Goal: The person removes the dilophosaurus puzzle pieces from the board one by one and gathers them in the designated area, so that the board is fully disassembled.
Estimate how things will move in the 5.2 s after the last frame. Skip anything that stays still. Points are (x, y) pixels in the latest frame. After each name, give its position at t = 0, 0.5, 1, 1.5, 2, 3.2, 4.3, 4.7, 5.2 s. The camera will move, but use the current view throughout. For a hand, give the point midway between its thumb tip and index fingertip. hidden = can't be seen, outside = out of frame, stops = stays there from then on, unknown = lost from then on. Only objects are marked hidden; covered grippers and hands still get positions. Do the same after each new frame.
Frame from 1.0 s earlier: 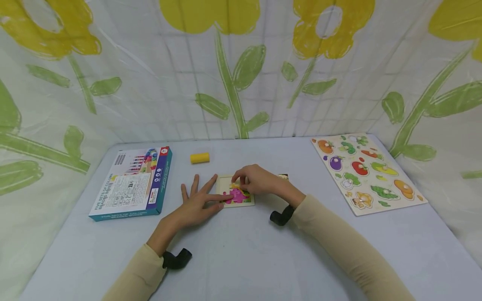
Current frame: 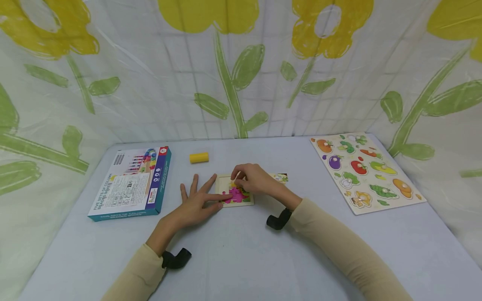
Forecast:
pink and yellow puzzle piece: (235, 191) (244, 184) (269, 183) (272, 186) stops
right hand: (231, 182) (241, 176) (268, 178) (270, 182) (269, 182) (265, 180) (271, 178) (269, 176) (245, 188)

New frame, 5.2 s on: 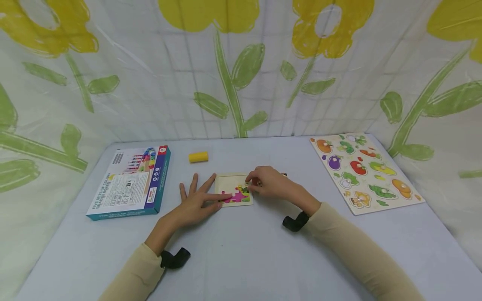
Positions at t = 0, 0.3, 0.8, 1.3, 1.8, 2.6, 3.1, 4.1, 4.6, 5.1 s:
yellow and green puzzle piece: (244, 189) (244, 189) (244, 189) (244, 187) (260, 184) (285, 188) stops
right hand: (244, 187) (242, 189) (242, 187) (243, 184) (259, 181) (287, 184) (286, 184) (284, 183) stops

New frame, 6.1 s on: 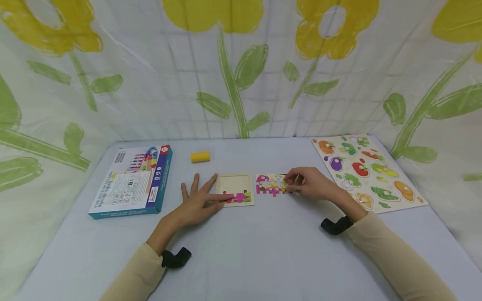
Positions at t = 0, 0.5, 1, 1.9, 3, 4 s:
pink and green corner puzzle piece: (227, 200) (227, 200) (226, 197) (227, 197) (242, 193) (264, 200)
right hand: (283, 187) (252, 191) (225, 194) (224, 194) (239, 188) (261, 196)

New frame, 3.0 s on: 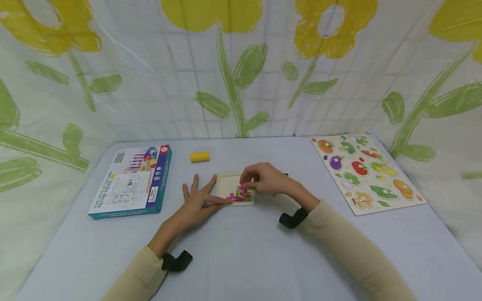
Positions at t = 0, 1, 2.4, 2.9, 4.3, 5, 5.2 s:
pink and green corner puzzle piece: (242, 192) (264, 200) stops
right hand: (239, 187) (260, 195) (259, 195) (248, 195) (237, 198) (236, 194) (240, 192)

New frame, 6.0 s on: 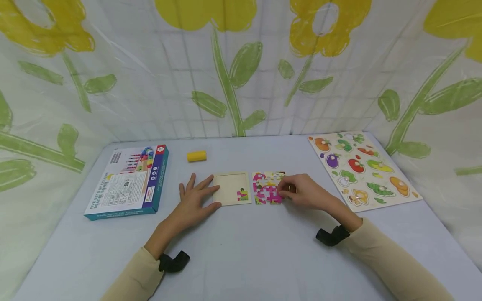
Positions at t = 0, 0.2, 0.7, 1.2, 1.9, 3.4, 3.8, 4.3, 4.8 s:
green and pink corner puzzle piece: (242, 195) (242, 195) (242, 195) (242, 195) (242, 195) (242, 195) (243, 195) (269, 190) (286, 194)
right hand: (276, 195) (276, 195) (274, 195) (273, 195) (272, 194) (240, 190) (241, 189) (261, 183) (284, 190)

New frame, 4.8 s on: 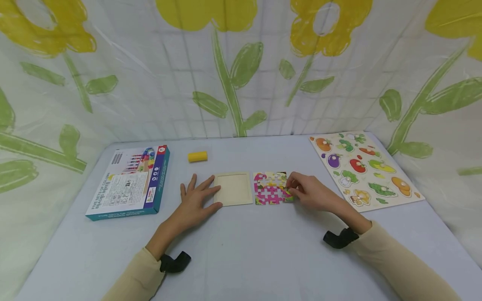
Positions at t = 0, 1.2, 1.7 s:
right hand: (285, 191) (286, 197) (288, 202)

